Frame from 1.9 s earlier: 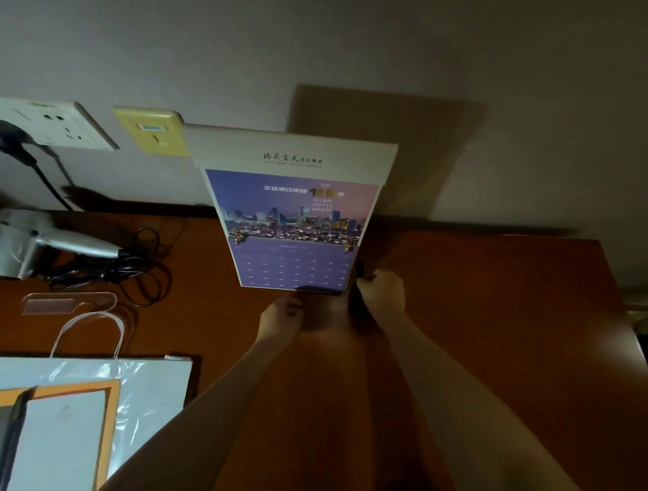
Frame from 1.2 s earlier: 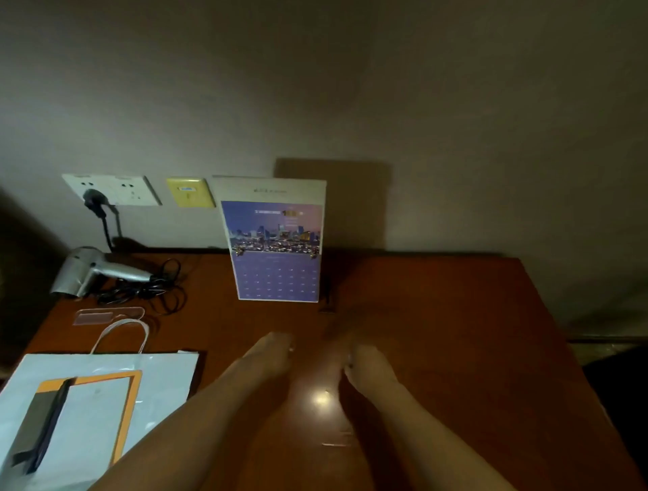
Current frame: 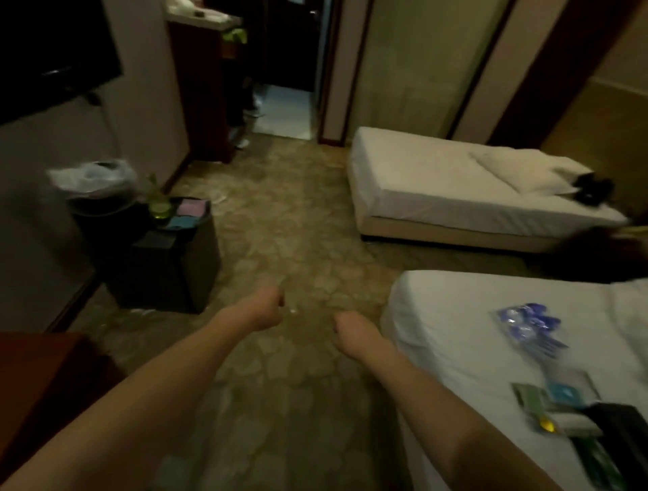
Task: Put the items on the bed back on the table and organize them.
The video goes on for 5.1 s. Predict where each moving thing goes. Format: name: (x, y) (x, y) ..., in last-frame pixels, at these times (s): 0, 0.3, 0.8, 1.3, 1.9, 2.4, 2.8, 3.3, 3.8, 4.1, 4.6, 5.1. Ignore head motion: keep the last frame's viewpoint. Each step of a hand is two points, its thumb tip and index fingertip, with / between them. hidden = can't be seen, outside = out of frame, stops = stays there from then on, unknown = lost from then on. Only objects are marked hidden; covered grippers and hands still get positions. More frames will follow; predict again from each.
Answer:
clear water bottle with blue label: (517, 324) (517, 324) (517, 324) (517, 324) (518, 318) (515, 309) (569, 303) outside outside outside hidden hidden
clear water bottle with blue label: (537, 332) (537, 332) (537, 332) (537, 332) (535, 327) (540, 313) (590, 313) outside outside outside hidden hidden
left hand: (279, 309)/(282, 302) (383, 289)/(383, 289) (484, 280)/(479, 278) (523, 283)/(512, 283) (528, 313)/(513, 311) (525, 308)/(524, 310) (576, 298)/(575, 301) outside outside outside unknown
right hand: (334, 329)/(336, 327) (431, 319)/(429, 317) (520, 312)/(529, 320) (543, 309)/(546, 314) (519, 320)/(529, 335) (527, 315)/(536, 314) (565, 300)/(580, 313) (639, 382)/outside outside outside unknown

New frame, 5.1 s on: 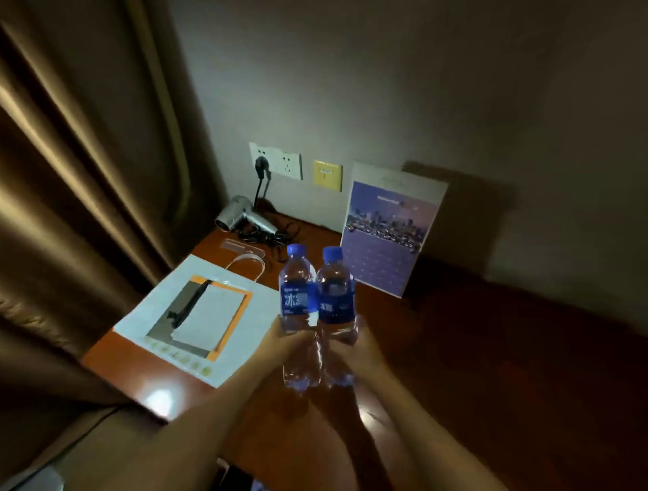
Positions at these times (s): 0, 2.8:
clear water bottle with blue label: (299, 316) (312, 212)
clear water bottle with blue label: (336, 316) (316, 237)
left hand: (313, 333)/(308, 322) (299, 272)/(303, 260)
right hand: (322, 342)/(335, 318) (311, 279)/(331, 273)

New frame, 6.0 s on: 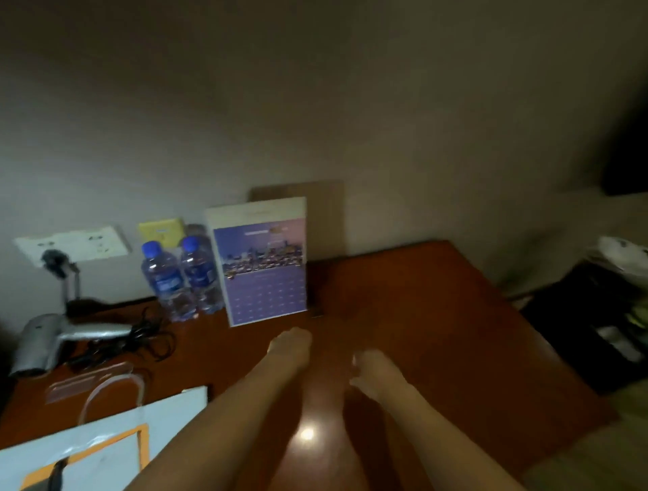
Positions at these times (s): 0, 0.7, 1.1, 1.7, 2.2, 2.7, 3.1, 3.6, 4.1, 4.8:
left hand: (297, 350)/(304, 345) outside unknown
right hand: (359, 368)/(359, 358) outside unknown

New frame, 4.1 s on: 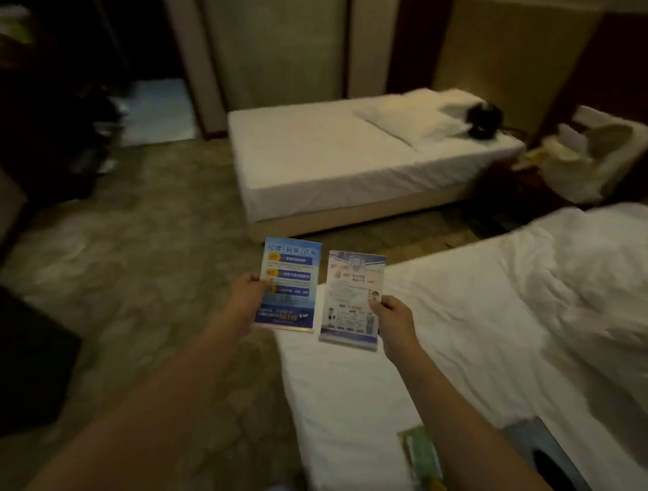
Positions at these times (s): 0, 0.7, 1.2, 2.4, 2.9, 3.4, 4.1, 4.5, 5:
blue acrylic sign stand: (289, 284) outside hidden hidden hidden hidden hidden hidden hidden
white acrylic sign stand: (352, 300) outside hidden hidden hidden hidden hidden hidden hidden
right hand: (370, 302)/(366, 308) outside unknown

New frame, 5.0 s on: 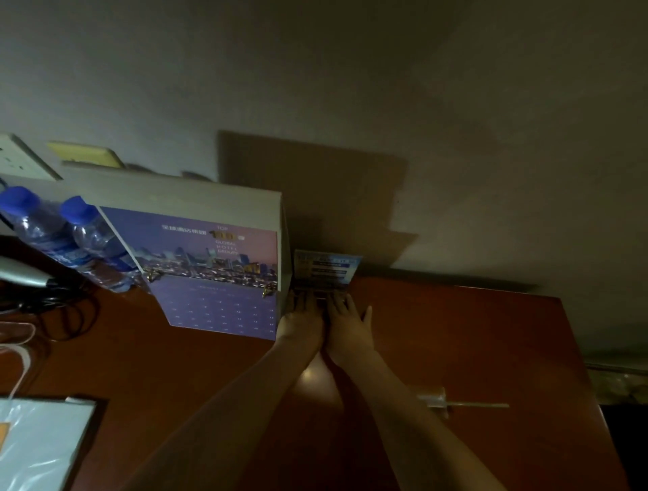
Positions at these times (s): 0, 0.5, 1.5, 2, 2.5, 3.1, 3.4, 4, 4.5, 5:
white acrylic sign stand: (456, 403) (456, 403) (394, 291) (383, 280) stops
left hand: (319, 316)/(316, 282) (344, 429)/(363, 384) (365, 342)/(368, 295) (356, 335)/(359, 288) (336, 387)/(336, 367) outside unknown
right hand: (322, 325)/(324, 284) (414, 456)/(397, 431) (412, 343)/(406, 299) (401, 333)/(395, 290) (451, 384)/(437, 357) outside unknown

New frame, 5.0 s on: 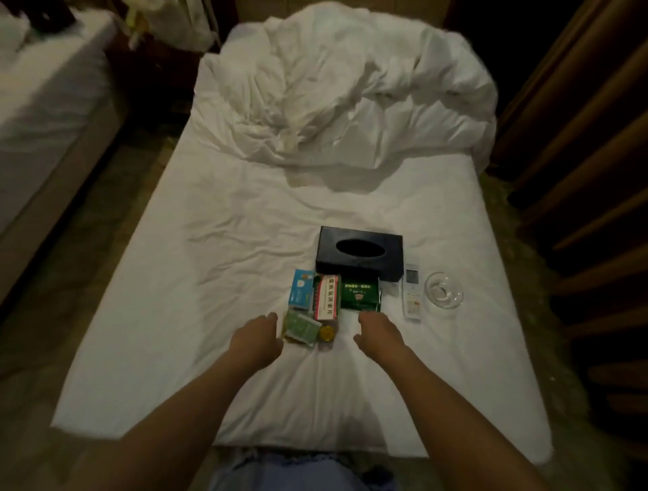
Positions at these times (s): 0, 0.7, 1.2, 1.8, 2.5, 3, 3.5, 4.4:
small turquoise box: (302, 290) (304, 283) (334, 260) outside hidden hidden hidden hidden
white medicine box with red and green trim: (327, 298) (328, 296) (365, 291) outside hidden hidden hidden hidden
left hand: (282, 334)/(273, 316) (314, 295)/(296, 286) (339, 276)/(320, 262) outside unknown
right hand: (357, 331)/(360, 321) (332, 308)/(342, 302) (367, 307)/(375, 304) outside unknown

